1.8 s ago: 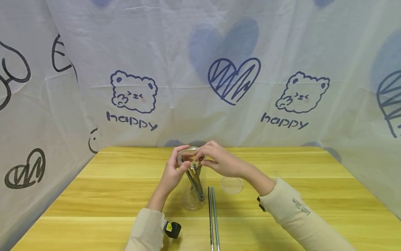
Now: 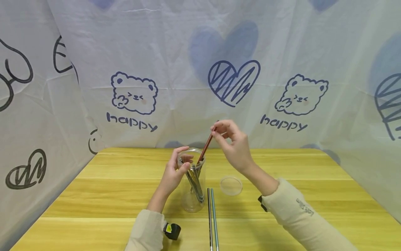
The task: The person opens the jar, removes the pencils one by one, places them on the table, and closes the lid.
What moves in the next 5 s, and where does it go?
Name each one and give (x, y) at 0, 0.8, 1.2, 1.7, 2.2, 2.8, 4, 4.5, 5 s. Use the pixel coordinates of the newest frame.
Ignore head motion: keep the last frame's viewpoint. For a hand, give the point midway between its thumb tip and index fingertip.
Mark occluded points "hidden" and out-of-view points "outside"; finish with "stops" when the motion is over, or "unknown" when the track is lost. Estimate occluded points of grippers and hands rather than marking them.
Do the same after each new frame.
red pencil: (204, 149) (216, 134) (225, 127) (224, 140) (222, 152) (222, 162) (220, 184) (219, 194) (220, 205)
right hand: (211, 130) (227, 113) (232, 112) (228, 121) (225, 132) (222, 142) (218, 160) (216, 169) (216, 176)

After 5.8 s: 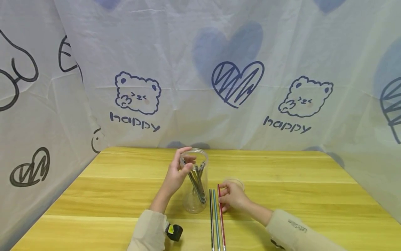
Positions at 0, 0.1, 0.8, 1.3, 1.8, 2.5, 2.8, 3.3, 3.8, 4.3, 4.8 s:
right hand: (217, 190) (216, 191) (215, 195) (214, 195) (215, 187) (213, 171) (214, 163) (208, 151) (197, 156) (192, 163) (193, 166)

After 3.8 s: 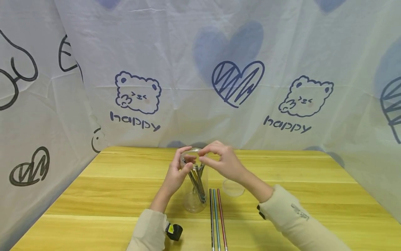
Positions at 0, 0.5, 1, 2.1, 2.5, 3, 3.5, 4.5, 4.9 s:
dark blue pencil: hidden hidden (199, 182) (200, 177) (201, 170) (202, 166) (202, 156) (209, 142) (214, 136)
right hand: (198, 155) (192, 163) (194, 165) (196, 159) (201, 150) (202, 146) (202, 139) (210, 133) (216, 127)

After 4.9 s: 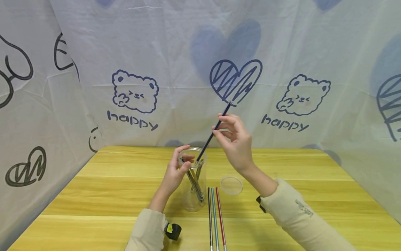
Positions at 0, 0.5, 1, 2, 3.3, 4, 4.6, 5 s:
dark blue pencil: (212, 135) (221, 129) (226, 129) (228, 143) (227, 164) (227, 172) (227, 179) (227, 186)
right hand: (214, 126) (224, 120) (229, 119) (227, 132) (225, 151) (224, 159) (223, 162) (222, 165)

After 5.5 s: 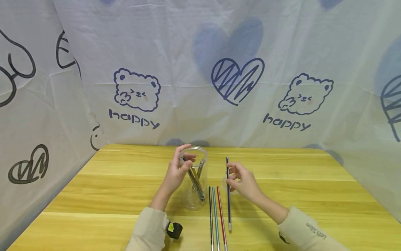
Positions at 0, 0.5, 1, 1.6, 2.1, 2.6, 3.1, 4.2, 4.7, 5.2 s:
dark blue pencil: (229, 194) (229, 206) (229, 216) (229, 218) (229, 218) (228, 218) stops
right hand: (223, 171) (223, 181) (222, 191) (221, 195) (220, 195) (219, 195) (219, 191) (218, 163) (212, 156) (206, 148)

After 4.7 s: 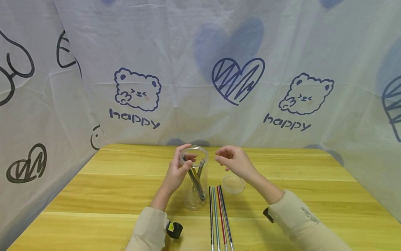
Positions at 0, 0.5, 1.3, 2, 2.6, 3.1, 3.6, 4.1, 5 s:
yellow pencil: (196, 180) (196, 180) (196, 180) (196, 180) (197, 177) (199, 173) (201, 164) (203, 152) (226, 126)
right hand: (213, 155) (207, 147) (192, 158) (191, 162) (193, 161) (195, 157) (201, 144) (206, 133) (232, 111)

